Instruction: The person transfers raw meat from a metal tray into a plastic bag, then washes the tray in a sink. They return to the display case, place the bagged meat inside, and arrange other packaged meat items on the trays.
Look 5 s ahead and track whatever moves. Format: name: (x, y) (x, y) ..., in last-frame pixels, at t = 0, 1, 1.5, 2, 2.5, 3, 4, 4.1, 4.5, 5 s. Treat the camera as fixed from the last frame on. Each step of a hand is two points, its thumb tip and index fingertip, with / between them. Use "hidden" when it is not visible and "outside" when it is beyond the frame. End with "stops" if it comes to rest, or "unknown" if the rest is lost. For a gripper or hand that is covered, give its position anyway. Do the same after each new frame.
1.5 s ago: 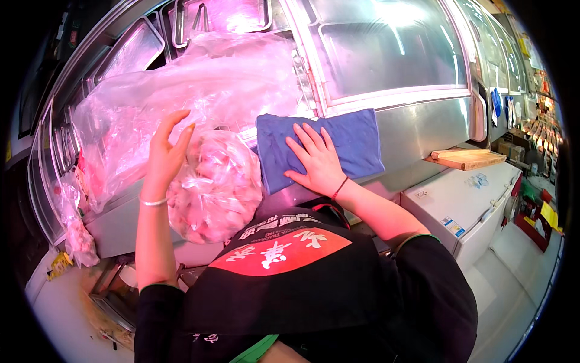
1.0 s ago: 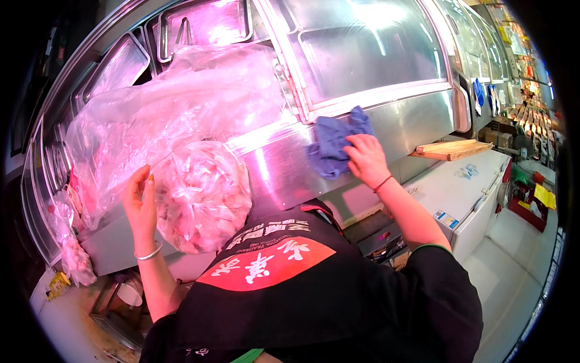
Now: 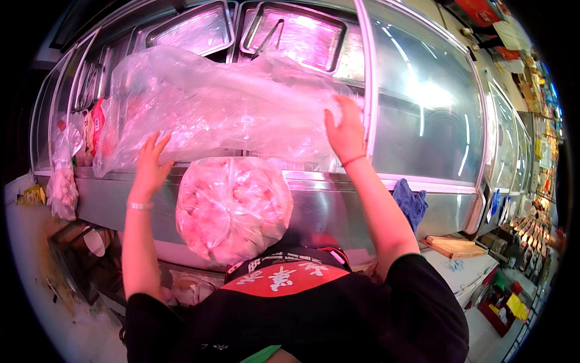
large clear plastic bag: (227, 109) (242, 134) (240, 118) (236, 122) (227, 126) (271, 123) (285, 113) (283, 113) (282, 116) (263, 119)
left hand: (170, 161)/(169, 140) (158, 99)/(153, 105) (134, 92)/(137, 90) (157, 95)/(143, 80) (130, 132)/(117, 129) (188, 119)/(190, 115) (291, 162)/(303, 150) (271, 135)/(282, 125) (259, 155)/(264, 154) (207, 113)/(214, 106)
right hand: (324, 119)/(340, 92) (325, 108)/(317, 114) (333, 76)/(354, 70) (306, 100)/(307, 105) (300, 105)/(317, 99) (352, 105)/(357, 109) (286, 125)/(288, 126) (308, 117)/(312, 117) (261, 139)/(263, 129) (301, 129)/(302, 125)

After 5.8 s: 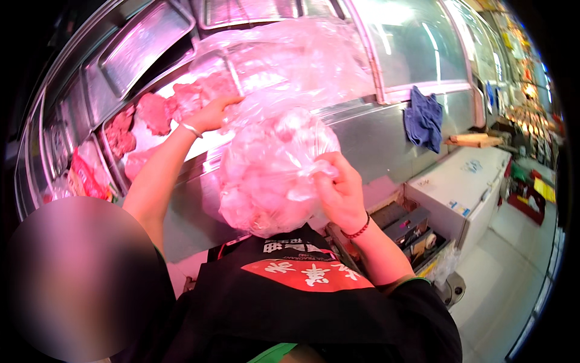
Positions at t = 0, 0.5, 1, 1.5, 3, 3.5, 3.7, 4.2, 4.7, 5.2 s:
knotted bag of meat: (276, 172) (386, 134) (382, 119) stops
large clear plastic bag: (285, 68) (286, 75) (292, 76) (298, 82) (272, 82) (273, 80) (275, 74) stops
marbled bone-in meat piece: (188, 100) (188, 100) (188, 100) (188, 100) (190, 109) (183, 114) (182, 112) (253, 60) (274, 111) (274, 111)
round marbled meat chunk: (217, 89) (217, 89) (217, 89) (217, 89) (217, 89) (217, 89) (217, 89) (217, 89) (217, 89) (213, 114)
left hand: (236, 114)/(242, 101) (258, 128)/(263, 116) (261, 128)/(264, 125) (269, 93)/(270, 76) (195, 107)/(191, 95) (176, 123)/(180, 111) (176, 121)/(176, 114) (248, 75)/(249, 74) (184, 78)/(181, 70) (206, 117)/(200, 115)
right hand: (318, 177)/(317, 167) (439, 144)/(438, 142) (357, 102)/(362, 83) (293, 83)/(295, 78) (251, 121)/(256, 113) (248, 124)/(254, 117) (263, 135)/(268, 122) (278, 146)/(277, 128) (277, 145)/(280, 128) (270, 134)/(271, 122)

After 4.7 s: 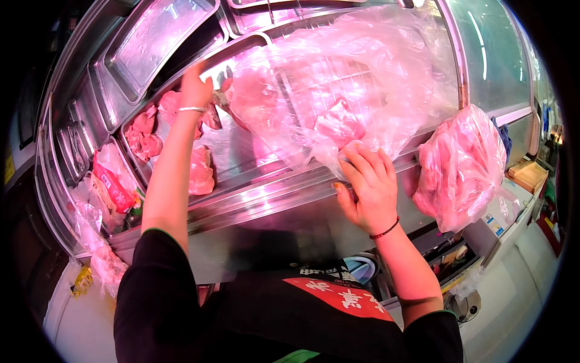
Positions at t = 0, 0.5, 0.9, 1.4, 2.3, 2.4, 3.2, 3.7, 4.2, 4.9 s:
large clear plastic bag: (344, 86) (344, 86) (344, 86) (370, 77) (361, 81) (361, 82) (359, 78) (375, 75) (370, 79) (343, 81)
round marbled meat chunk: (252, 98) (257, 117) (168, 112) (332, 92) (343, 95) stops
small meat strip: (212, 116) (212, 116) (212, 116) (212, 116) (195, 110) (222, 97) hidden hidden hidden hidden
lean oval meat cut: (172, 107) (172, 107) (172, 107) (172, 107) (172, 107) (172, 107) (187, 111) (273, 128) (328, 68) (325, 72)
left hand: (217, 70)/(212, 60) (248, 117)/(240, 111) (177, 119)/(169, 100) (303, 95)/(303, 89) (205, 105)/(197, 103) (224, 95)/(214, 92) (185, 106)/(187, 110) (267, 121)/(278, 102) (312, 63)/(301, 61) (185, 180)/(183, 153)
right hand: (343, 184)/(348, 164) (335, 170)/(339, 156) (326, 118)/(335, 110) (356, 99)/(365, 94) (297, 149)/(305, 143) (298, 150)/(305, 146) (303, 150)/(316, 147) (303, 158)/(315, 157) (302, 163)/(316, 168) (305, 161)/(312, 154)

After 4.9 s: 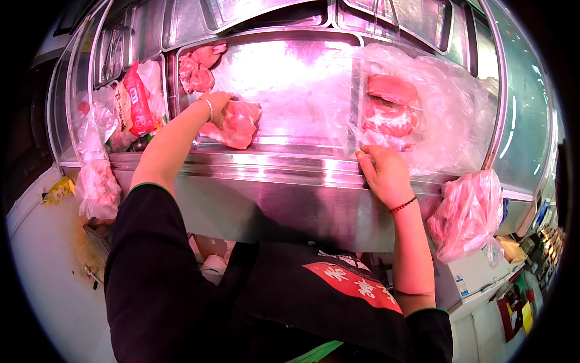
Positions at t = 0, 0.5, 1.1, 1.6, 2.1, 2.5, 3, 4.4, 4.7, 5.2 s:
large clear plastic bag: (421, 109) (427, 120) (443, 123) (433, 119) (414, 113) (412, 115) (420, 119) stops
large meat slab: (231, 123) (225, 126) (393, 100) (397, 152) (418, 145) stops
small dark meat chunk: (208, 55) (208, 55) (208, 55) (208, 55) (206, 54) (212, 53) (373, 92) (421, 113) stops
clump of meat trimmings: (195, 77) (195, 77) (195, 77) (195, 77) (195, 77) (195, 77) (195, 77) (205, 76) (228, 82) (240, 79)
left hand: (219, 128)/(227, 102) (215, 130)/(216, 111) (396, 101)/(388, 88) (423, 150)/(422, 137) (216, 65)/(204, 50) (213, 61)/(202, 49) (380, 111)/(380, 107) (210, 74)/(194, 60) (230, 87)/(216, 71) (242, 78)/(239, 71)
right hand: (363, 155)/(367, 153) (365, 158)/(372, 153) (382, 177)/(383, 171) (370, 190)/(371, 184) (383, 159)/(382, 167) (388, 152)/(382, 160) (384, 153)/(381, 162) (235, 130)/(241, 120) (231, 102)/(255, 79) (234, 91)/(249, 70)

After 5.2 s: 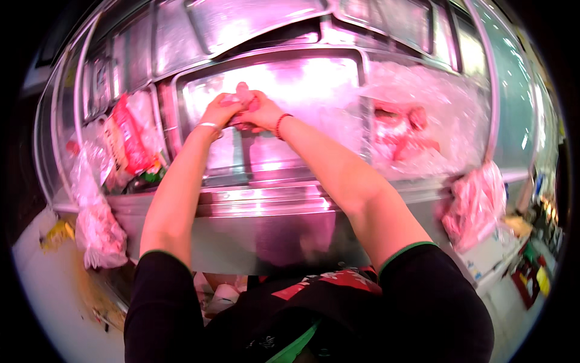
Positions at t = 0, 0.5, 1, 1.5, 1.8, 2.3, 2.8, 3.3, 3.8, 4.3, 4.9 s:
large clear plastic bag: (421, 120) (421, 120) (421, 120) (430, 124) (441, 125) (413, 121) (435, 125) (400, 113) (417, 116) (427, 113) (420, 120)
clump of meat trimmings: (242, 107) (404, 124) (429, 121) (429, 121) (429, 121) (429, 121) hidden hidden hidden hidden hidden
tiny meat scrap: (277, 102) (277, 102) (277, 102) (315, 85) (422, 120) hidden hidden hidden hidden hidden hidden
left hand: (242, 106)/(237, 99) (398, 130)/(393, 111) (331, 86)/(326, 77) (319, 92)/(315, 87) (405, 115)/(400, 112) (327, 30)/(329, 30) (330, 62)/(334, 71) (328, 102)/(301, 89) (380, 115)/(375, 112) (409, 126)/(403, 113) (358, 137)/(353, 124)
right hand: (237, 121)/(247, 96) (396, 141)/(411, 112) (422, 150)/(426, 139) (403, 161)/(405, 153) (439, 145)/(449, 134) (445, 130)/(448, 127) (360, 118)/(360, 121) (381, 116)/(390, 89) (362, 112)/(370, 89) (420, 99)/(428, 90) (375, 129)/(374, 108)

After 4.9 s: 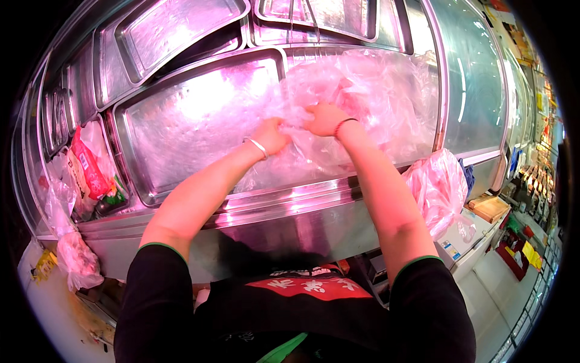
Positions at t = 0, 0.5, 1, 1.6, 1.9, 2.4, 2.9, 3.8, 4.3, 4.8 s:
large clear plastic bag: (353, 113) (366, 112) (363, 108) (362, 112) (366, 112) (385, 118) (417, 128) (441, 155) (365, 107) (363, 104)
left hand: (289, 139)/(286, 126) (291, 127)/(279, 103) (302, 118)/(285, 91) (266, 141)/(267, 130) (295, 139)/(300, 128) (307, 152)/(311, 139) (296, 144)/(299, 135) (280, 140)/(282, 133) (137, 141)/(127, 142) (137, 161)/(136, 166)
right hand: (306, 128)/(306, 107) (302, 124)/(299, 94) (318, 107)/(327, 106) (318, 123)/(321, 114) (332, 136)/(331, 125) (412, 143)/(415, 132) (456, 162)/(458, 147) (457, 200)/(455, 173) (321, 141)/(323, 134) (291, 115)/(299, 96)

